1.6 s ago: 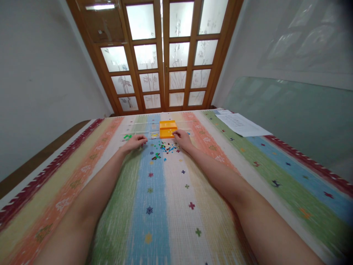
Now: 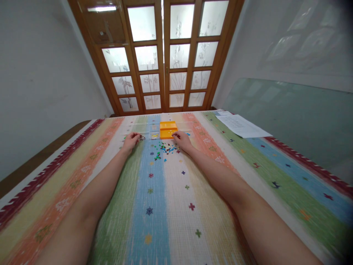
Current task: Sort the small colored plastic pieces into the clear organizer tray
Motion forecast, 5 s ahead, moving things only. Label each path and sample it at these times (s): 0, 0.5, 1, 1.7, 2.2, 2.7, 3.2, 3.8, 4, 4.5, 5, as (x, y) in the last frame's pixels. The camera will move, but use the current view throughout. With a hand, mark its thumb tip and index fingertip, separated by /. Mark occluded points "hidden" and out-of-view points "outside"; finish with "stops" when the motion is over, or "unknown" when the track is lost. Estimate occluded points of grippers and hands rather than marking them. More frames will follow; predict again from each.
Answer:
left hand: (141, 136)/(140, 136) (157, 145)/(158, 141) (166, 155)/(166, 144) (159, 150)/(161, 143) (158, 149)/(159, 143) (158, 148)/(161, 143) (156, 146)/(159, 144) (156, 145)/(159, 145) (156, 145)/(159, 146) (134, 133)/(139, 133) (140, 137)/(142, 138)
right hand: (175, 137)/(172, 137) (175, 137)/(172, 137) (172, 139)/(170, 141) (165, 152)/(164, 143) (163, 150)/(162, 144) (163, 147)/(162, 145) stops

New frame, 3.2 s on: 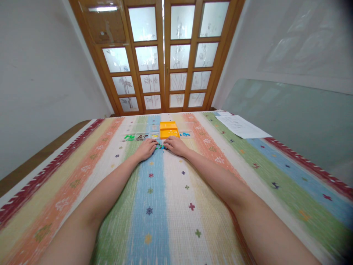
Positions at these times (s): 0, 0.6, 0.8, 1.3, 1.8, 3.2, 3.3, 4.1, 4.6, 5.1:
left hand: (157, 146)/(159, 144) (156, 145)/(159, 145) (156, 145)/(159, 146) (135, 133)/(139, 133) (140, 137)/(142, 138) (152, 148)/(151, 149) (152, 149)/(152, 149) (142, 136)/(142, 137) (147, 139)/(147, 141) (151, 151)/(153, 150)

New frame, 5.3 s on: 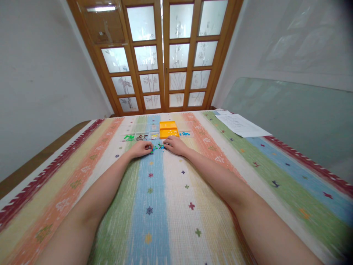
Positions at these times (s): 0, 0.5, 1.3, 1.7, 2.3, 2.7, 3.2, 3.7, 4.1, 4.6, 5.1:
left hand: (151, 151)/(152, 151) (153, 151)/(153, 151) (143, 138)/(143, 139) (141, 141)/(141, 142) (141, 142)/(141, 144) (142, 141)/(141, 143) (142, 142)/(142, 143) (142, 138)/(143, 137) stops

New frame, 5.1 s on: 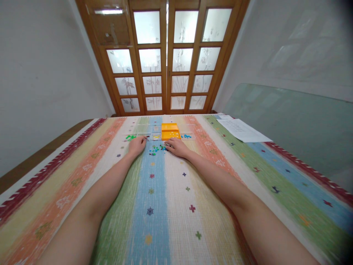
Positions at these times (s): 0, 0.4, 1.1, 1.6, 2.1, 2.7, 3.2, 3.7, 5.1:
left hand: (145, 140)/(147, 139) (150, 145)/(151, 146) (151, 146)/(152, 148) (152, 147)/(152, 148) (151, 146)/(151, 147) (149, 143)/(149, 144) (149, 144)/(149, 145) (152, 146)/(153, 148) (151, 151)/(152, 152)
right hand: (166, 147)/(164, 144) (162, 148)/(160, 144) (158, 159)/(156, 157) (161, 152)/(160, 152) (158, 156)/(156, 156) (154, 160)/(149, 154) (156, 155)/(151, 150) (182, 131)/(181, 135) (182, 139)/(183, 140)

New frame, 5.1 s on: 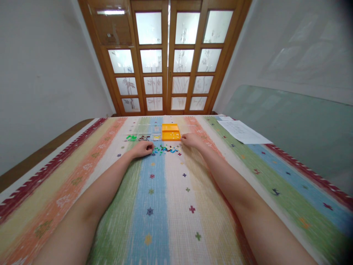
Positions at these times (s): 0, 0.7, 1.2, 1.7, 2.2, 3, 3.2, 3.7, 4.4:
small green plastic piece: hidden (154, 153) (154, 152) (139, 137) hidden hidden hidden hidden hidden
small blue plastic piece: hidden hidden hidden hidden hidden (173, 152) (172, 150) (173, 149) (190, 134)
left hand: (151, 151)/(152, 152) (152, 154)/(153, 154) (154, 153)/(153, 154) (141, 138)/(141, 138) (129, 135)/(128, 136) (130, 136)/(129, 136) (130, 136)/(130, 137) (131, 136)/(131, 137) (133, 137)/(133, 137)

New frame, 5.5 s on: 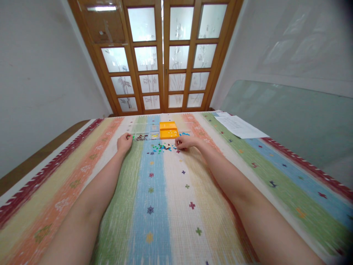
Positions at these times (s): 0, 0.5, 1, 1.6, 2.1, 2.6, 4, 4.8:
small pale plastic piece: hidden (177, 149) (177, 150) (175, 136) hidden hidden hidden hidden
left hand: (132, 137)/(132, 138) (132, 137)/(132, 138) (132, 137)/(132, 138) (132, 137)/(133, 138) (133, 137)/(133, 138) (133, 137)/(133, 138) (148, 146)/(149, 147) (152, 150)/(153, 151)
right hand: (180, 149)/(178, 148) (179, 148)/(178, 148) (180, 151)/(179, 148) (178, 138)/(175, 139) (177, 133)/(173, 129) (180, 143)/(179, 144) (182, 148)/(177, 148) (179, 142)/(177, 143)

